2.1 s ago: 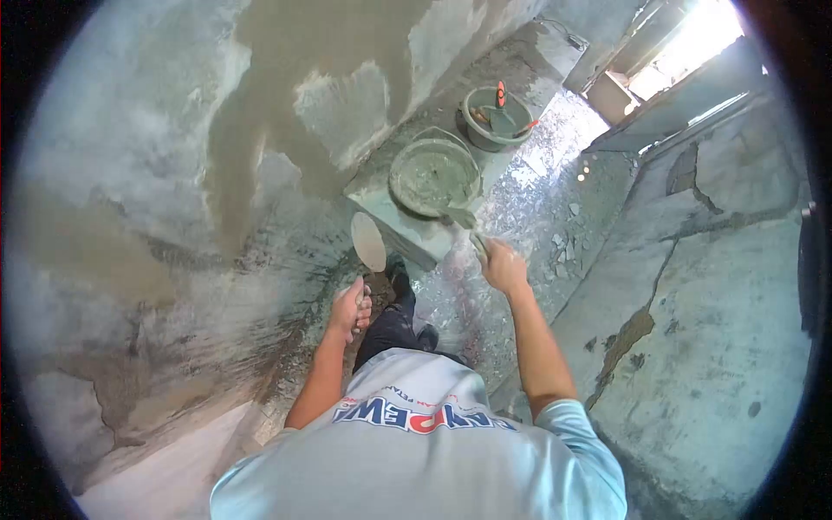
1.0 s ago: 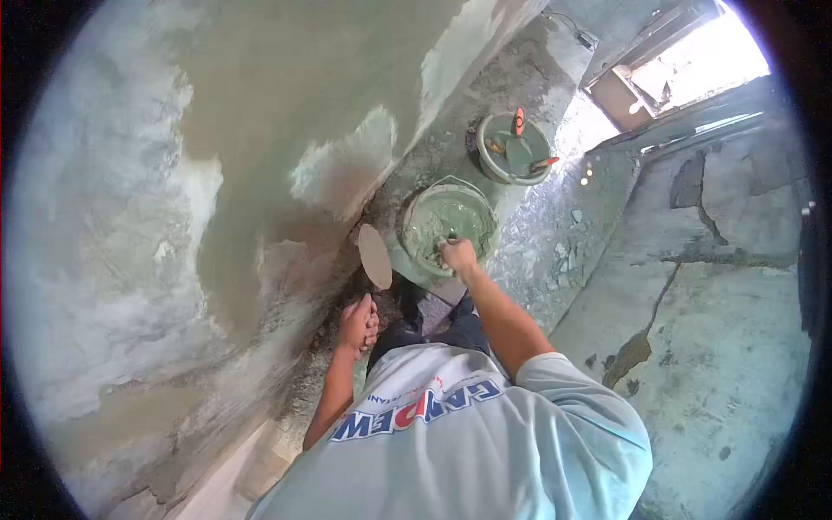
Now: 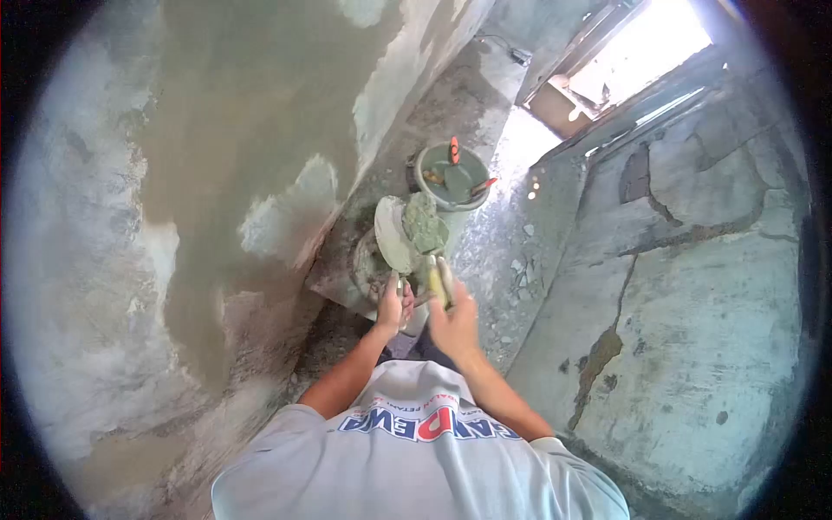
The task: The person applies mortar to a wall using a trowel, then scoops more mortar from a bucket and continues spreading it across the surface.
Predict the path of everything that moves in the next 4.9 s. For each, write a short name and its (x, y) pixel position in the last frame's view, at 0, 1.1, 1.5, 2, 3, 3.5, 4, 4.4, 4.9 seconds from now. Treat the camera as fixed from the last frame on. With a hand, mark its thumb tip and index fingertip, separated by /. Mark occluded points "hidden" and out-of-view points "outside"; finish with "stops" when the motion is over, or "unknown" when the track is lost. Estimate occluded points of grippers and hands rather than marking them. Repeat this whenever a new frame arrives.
oval-bladed trowel: (394, 235) (405, 270) (403, 279) (386, 245) (391, 240) (387, 241) (376, 318) (343, 482) outside
pointed trowel: (425, 226) (475, 257) (463, 273) (436, 236) (424, 222) (455, 248) (479, 279) (500, 350) (357, 384)
left hand: (394, 273)/(406, 291) (404, 307)/(417, 326) (399, 320)/(415, 340) (382, 284)/(396, 307) (373, 275)/(380, 305) (366, 285)/(375, 315) (379, 361)/(399, 381) (375, 492)/(396, 493) outside
right hand: (436, 296)/(443, 263) (493, 319)/(498, 283) (480, 328)/(483, 293) (466, 299)/(466, 260) (442, 261)/(446, 243) (482, 287)/(468, 281) (507, 301)/(499, 308) (507, 337)/(499, 341) (380, 399)/(376, 398)

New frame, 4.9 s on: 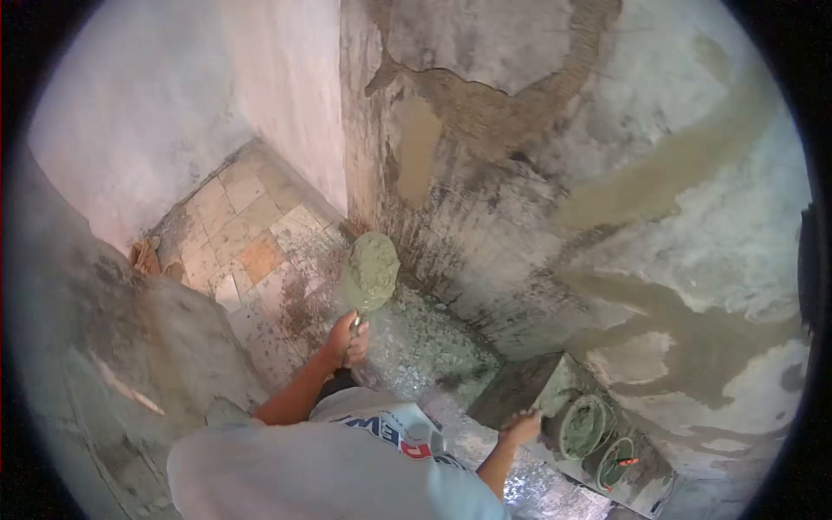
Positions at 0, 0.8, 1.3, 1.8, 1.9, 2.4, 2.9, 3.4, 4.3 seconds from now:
oval-bladed trowel: (370, 273) (303, 183) (312, 149) (314, 136) (309, 137) (287, 164) (282, 179) (287, 190) (285, 189)
pointed trowel: (556, 394) (340, 177) (348, 131) (343, 119) (352, 133) (397, 207) (412, 195) (407, 208) (420, 195)
left hand: (353, 307)/(359, 329) (289, 213)/(286, 225) (296, 168)/(286, 187) (292, 155)/(283, 163) (288, 156)/(279, 164) (269, 175)/(261, 190) (266, 191)/(265, 208) (270, 206)/(272, 218) (270, 203)/(272, 218)
right hand: (536, 410)/(529, 406) (360, 196)/(364, 185) (363, 147)/(367, 139) (341, 135)/(348, 129) (347, 149)/(356, 143) (392, 219)/(397, 222) (408, 207)/(416, 213) (405, 220)/(412, 225) (415, 212)/(422, 216)

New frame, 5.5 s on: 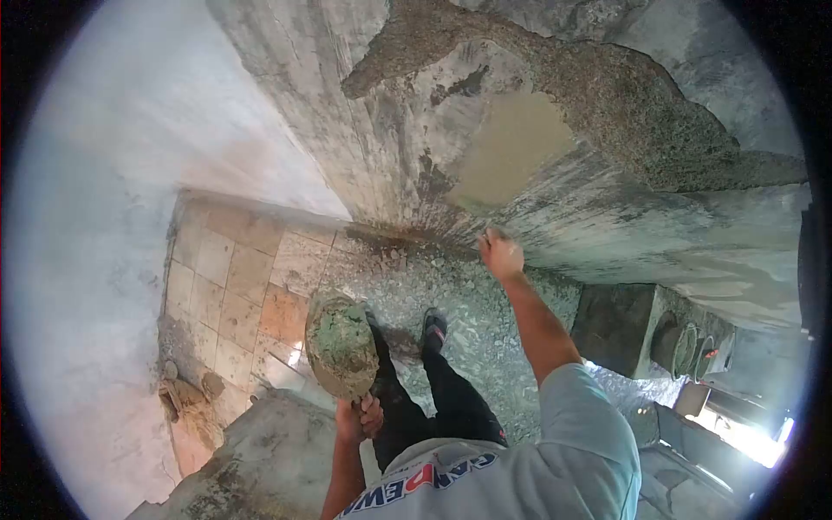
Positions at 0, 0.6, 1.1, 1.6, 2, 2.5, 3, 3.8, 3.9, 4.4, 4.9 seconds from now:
oval-bladed trowel: (341, 347) (333, 346) (343, 353) (347, 368) (337, 369) (349, 357) (347, 360) (342, 363) (339, 366) (334, 369) (343, 369)
pointed trowel: (473, 208) (487, 208) (461, 211) (502, 195) (477, 214) (493, 200) (473, 221) (457, 222) (457, 216) (509, 186) (464, 212)
left hand: (343, 384)/(364, 407) (335, 386)/(360, 404) (344, 392)/(369, 412) (351, 405)/(367, 427) (337, 405)/(359, 427) (351, 394)/(370, 417) (347, 396)/(370, 416) (342, 398)/(363, 419) stops
right hand: (481, 237)/(490, 235) (492, 237)/(500, 235) (469, 237)/(478, 232) (513, 225)/(524, 224) (483, 241)/(493, 243) (500, 227)/(511, 227) (478, 245)/(487, 245) (462, 243)/(470, 240) (463, 238)/(472, 237) (500, 226)/(510, 231) (468, 239)/(475, 235)

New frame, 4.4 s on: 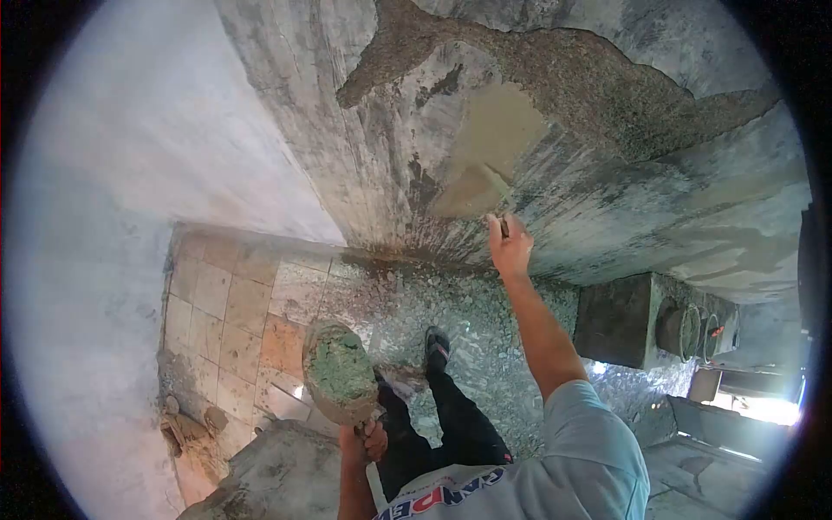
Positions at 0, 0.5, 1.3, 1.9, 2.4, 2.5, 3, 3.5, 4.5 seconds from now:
oval-bladed trowel: (339, 374) (348, 376) (352, 360) (346, 370) (365, 361) (371, 362) (378, 368) (371, 368) (369, 368)
pointed trowel: (494, 182) (455, 219) (495, 181) (446, 223) (493, 199) (513, 192) (460, 221) (466, 209) (479, 212)
left hand: (346, 411)/(367, 433) (351, 412)/(373, 433) (356, 399)/(378, 421) (351, 406)/(375, 426) (366, 395)/(382, 421) (367, 394)/(383, 423) (370, 400)/(380, 424) stops
right hand: (490, 220)/(500, 225) (461, 244)/(468, 240) (507, 208)/(521, 213) (450, 245)/(459, 246) (505, 228)/(514, 226) (516, 224)/(527, 224) (466, 244)/(476, 243) (474, 232)/(485, 229) (489, 237)/(498, 233)

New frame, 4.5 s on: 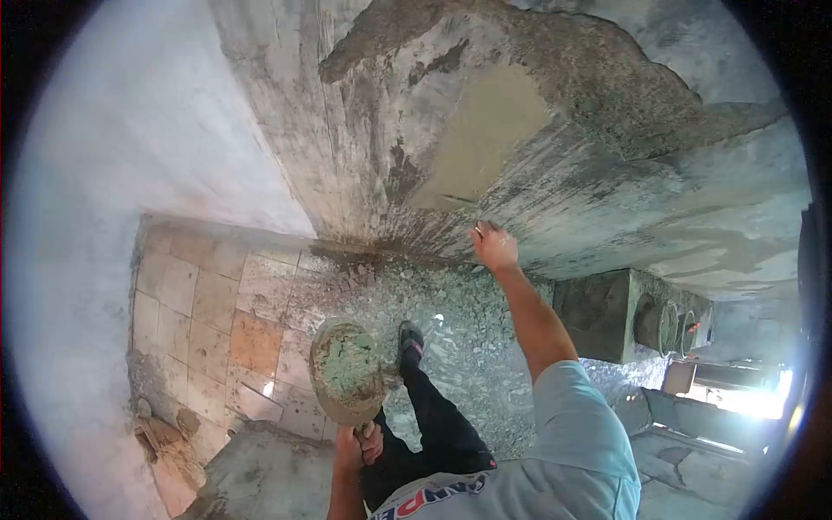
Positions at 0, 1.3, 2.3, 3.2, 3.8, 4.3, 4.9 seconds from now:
oval-bladed trowel: (347, 373) (345, 362) (339, 353) (322, 382) (314, 373) (301, 354) (289, 362)
pointed trowel: (462, 204) (518, 126) (507, 173) (501, 145) (455, 195) (503, 122) (466, 191)
left hand: (345, 409)/(364, 435) (352, 412)/(369, 438) (344, 407)/(369, 431) (339, 434)/(357, 453) (327, 424)/(351, 447) (321, 409)/(338, 429) (305, 420)/(327, 442)
right hand: (472, 231)/(481, 226) (536, 160)/(546, 165) (525, 207)/(530, 204) (519, 176)/(528, 176) (471, 222)/(482, 221) (511, 154)/(522, 159) (483, 221)/(492, 220)

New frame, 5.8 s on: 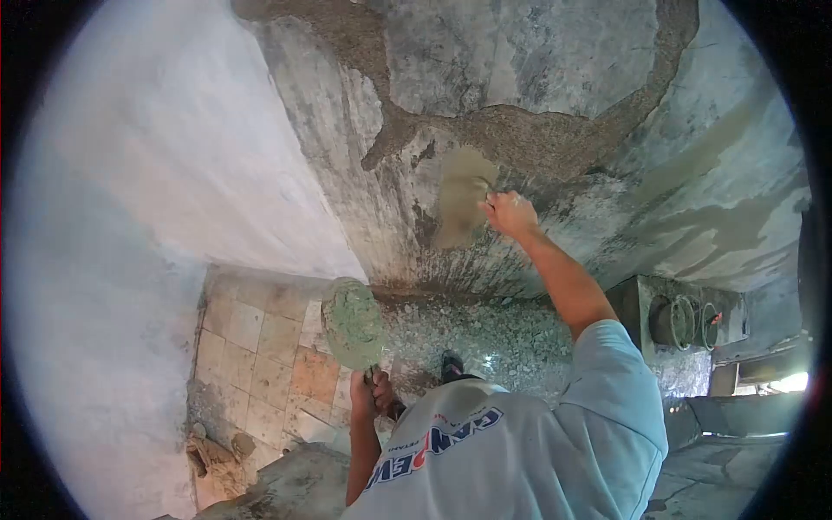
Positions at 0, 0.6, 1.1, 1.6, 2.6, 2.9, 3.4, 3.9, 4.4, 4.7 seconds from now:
oval-bladed trowel: (352, 325) (344, 333) (400, 303) (459, 275) (401, 232) (390, 233) (365, 224) (364, 222) (355, 231) (327, 221)
pointed trowel: (471, 187) (564, 182) (559, 252) (553, 295) (483, 239) (455, 243) (414, 261) (404, 234) (412, 230) (388, 206)
left hand: (365, 365)/(373, 381) (356, 372)/(365, 388) (398, 343)/(405, 363) (449, 318)/(456, 339) (392, 273)/(397, 295) (377, 271)/(383, 294) (367, 265)/(375, 282) (375, 257)/(391, 279) (368, 270)/(382, 290) (333, 261)/(342, 280)
right hand: (483, 205)/(493, 204) (561, 217)/(558, 224) (519, 452)/(524, 456) (557, 316)/(551, 323) (490, 283)/(494, 263) (470, 282)/(471, 265) (437, 293)/(439, 307) (424, 269)/(421, 269) (436, 261)/(430, 264) (401, 241)/(393, 251)

